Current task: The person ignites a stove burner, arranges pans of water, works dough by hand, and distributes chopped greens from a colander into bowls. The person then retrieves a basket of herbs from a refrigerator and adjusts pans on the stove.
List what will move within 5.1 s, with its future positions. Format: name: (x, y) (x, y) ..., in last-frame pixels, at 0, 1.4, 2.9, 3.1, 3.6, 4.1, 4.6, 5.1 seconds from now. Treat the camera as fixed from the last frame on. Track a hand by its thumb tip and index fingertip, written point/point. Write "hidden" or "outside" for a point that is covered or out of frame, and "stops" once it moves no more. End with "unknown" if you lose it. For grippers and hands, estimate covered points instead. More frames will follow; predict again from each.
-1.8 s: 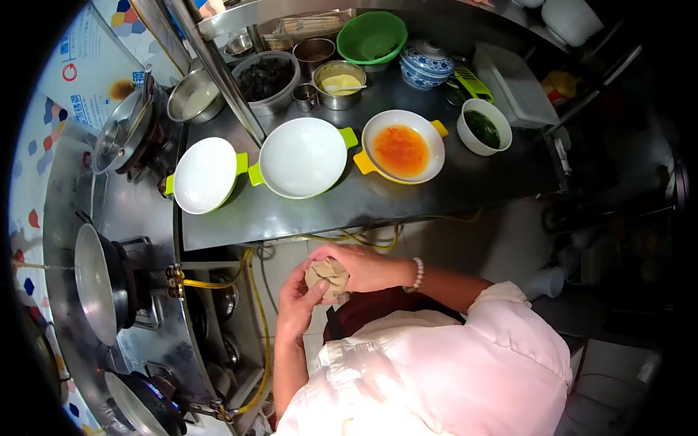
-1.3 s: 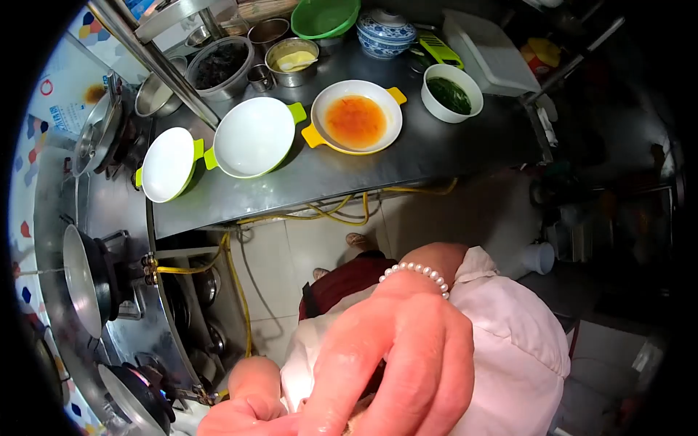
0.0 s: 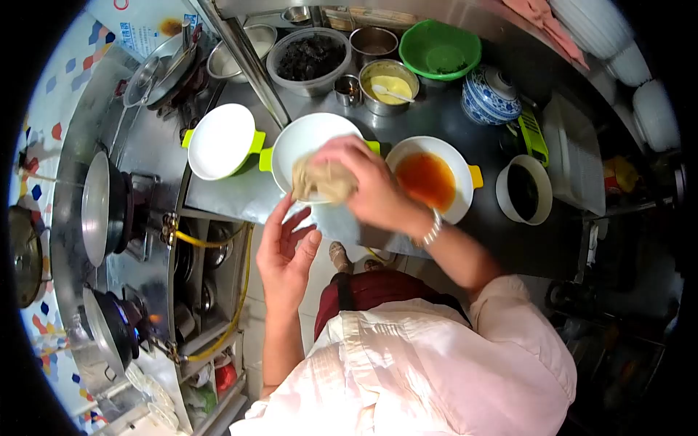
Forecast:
small bowl of beige food pieces: (324, 180) (313, 109) stops
green plastic colander: (440, 50) (438, 67) (197, 321) (200, 310) (192, 229) (182, 204) (174, 209) (173, 223)
pinch of chopped greens: hidden hidden (233, 313) (233, 309) (200, 185) (194, 122) (198, 108) (200, 111)
left hand: (313, 234)/(292, 204) (364, 231)/(366, 226) (225, 347)/(214, 335) (225, 341)/(214, 328) (204, 270)/(202, 256) (193, 244)/(192, 234) (184, 248)/(183, 237) (185, 259)/(182, 249)
right hand: (336, 181)/(319, 156) (453, 82)/(454, 74) (239, 311)/(225, 301) (239, 308)/(229, 301) (192, 189)/(193, 185) (188, 119)/(191, 118) (192, 105)/(195, 104) (194, 103)/(196, 103)

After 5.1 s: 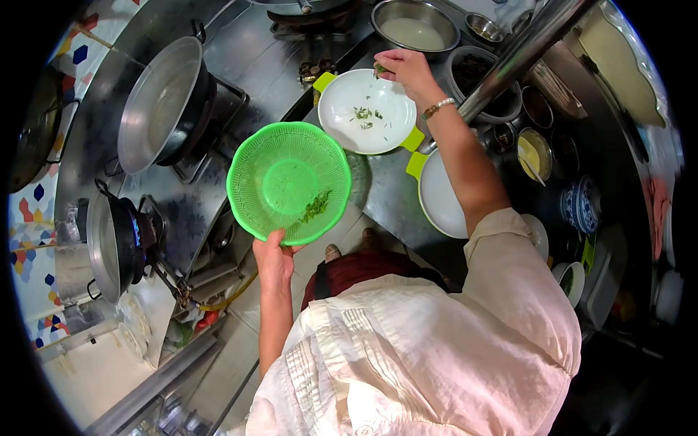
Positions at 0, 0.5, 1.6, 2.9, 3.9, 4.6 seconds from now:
green plastic colander: (289, 183) (291, 183) (312, 177) (377, 172) (397, 147) (347, 157)
pinch of chopped greens: (378, 71) (374, 86) (366, 116) stops
pinch of chopped greens: (316, 205) (316, 205) (316, 205) (316, 205) (477, 174) (465, 201)
left hand: (284, 230)/(277, 212) (288, 230)/(283, 213) (280, 233)/(283, 216) (393, 249)/(386, 227) (426, 242)/(415, 215) (384, 247)/(365, 220)
right hand: (378, 58)/(376, 58) (374, 72)/(373, 66) (379, 64)/(381, 60) (500, 206)/(494, 199) (493, 193)/(496, 185) (501, 171)/(501, 158)

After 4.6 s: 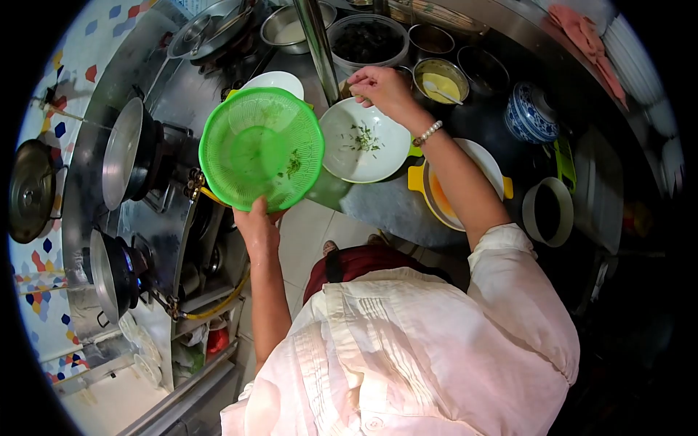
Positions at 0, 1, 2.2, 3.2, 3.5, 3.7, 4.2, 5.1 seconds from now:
green plastic colander: (262, 149) (274, 146) (492, 57) stops
left hand: (263, 197)/(248, 181) (275, 198)/(264, 180) (284, 244)/(282, 233) (169, 321)/(172, 311) (160, 319)/(160, 303) (170, 340)/(171, 329) (175, 321)/(179, 318) (176, 329)/(181, 326)
right hand: (351, 94)/(350, 83) (351, 126)/(351, 121) (485, 75)/(485, 81) (152, 296)/(138, 271) (163, 343)/(154, 335) (172, 317)/(169, 317) (174, 298)/(178, 296) (169, 290)/(174, 287)

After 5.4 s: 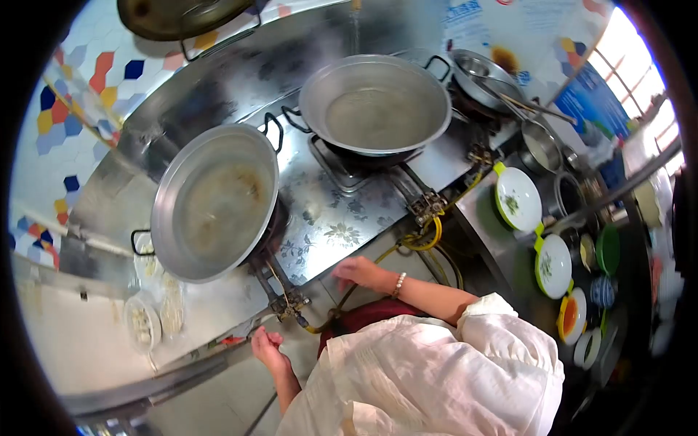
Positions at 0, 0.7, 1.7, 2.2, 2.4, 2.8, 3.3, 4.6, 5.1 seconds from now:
left hand: (261, 330)/(264, 326) (366, 260)/(366, 255) (393, 238)/(392, 237) (346, 282)/(347, 259) (322, 393)/(316, 351) outside outside unknown
right hand: (337, 272)/(333, 276) (467, 129)/(458, 127) (553, 64)/(547, 50) (402, 312)/(370, 308) (397, 411)/(364, 418) outside outside outside (103, 435)/(101, 431)

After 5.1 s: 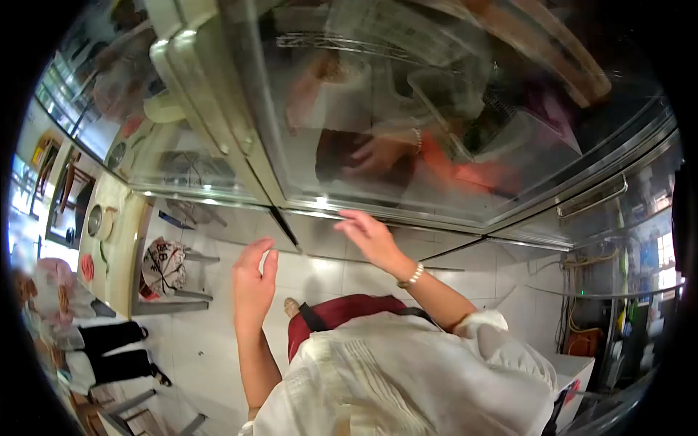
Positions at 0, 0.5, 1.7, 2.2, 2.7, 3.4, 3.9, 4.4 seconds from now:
glass refrigerator door: (436, 109) (436, 109) (541, 338) (558, 330) (543, 360) (474, 245) (462, 128) (526, 83)
white plastic basket of cilantro: (387, 33) (387, 33) (457, 46) (460, 55) (441, 218) (214, 278) (239, 287) (436, 325)
left hand: (273, 251)/(272, 241) (230, 197)/(237, 194) (431, 3)/(404, 1) (423, 18)/(418, 23) (319, 243)/(344, 215) (131, 286)/(151, 268) (154, 275)/(176, 266) (369, 299)/(390, 291)
right hand: (348, 230)/(343, 215) (253, 169)/(261, 133) outside outside outside (367, 325)/(372, 306) (299, 132)/(321, 137) (494, 392)/(502, 390)

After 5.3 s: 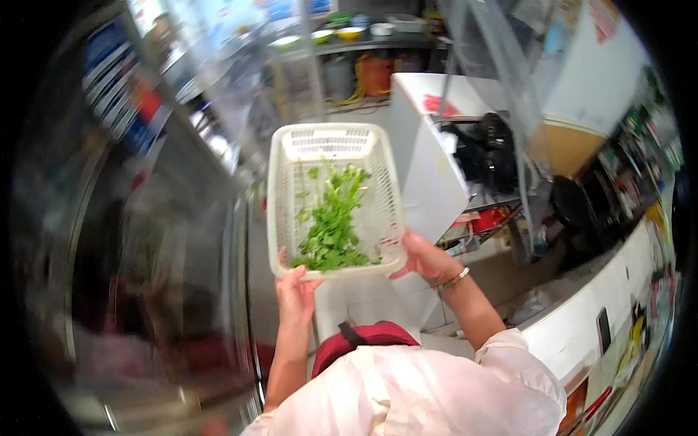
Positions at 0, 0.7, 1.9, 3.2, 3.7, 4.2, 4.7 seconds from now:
white plastic basket of cilantro: (335, 204) (382, 99) hidden hidden hidden hidden hidden
left hand: (303, 270)/(292, 247) (289, 170)/(291, 166) (259, 134)/(253, 141) (176, 63)/(174, 62) (125, 67)/(121, 66) (143, 54)/(135, 57) (181, 83)/(183, 88)
right hand: (403, 234)/(391, 224) (392, 131)/(396, 127) (230, 95)/(224, 94) (218, 73)/(218, 77) (209, 67)/(209, 69) (188, 66)/(187, 67) (169, 76)/(169, 78)

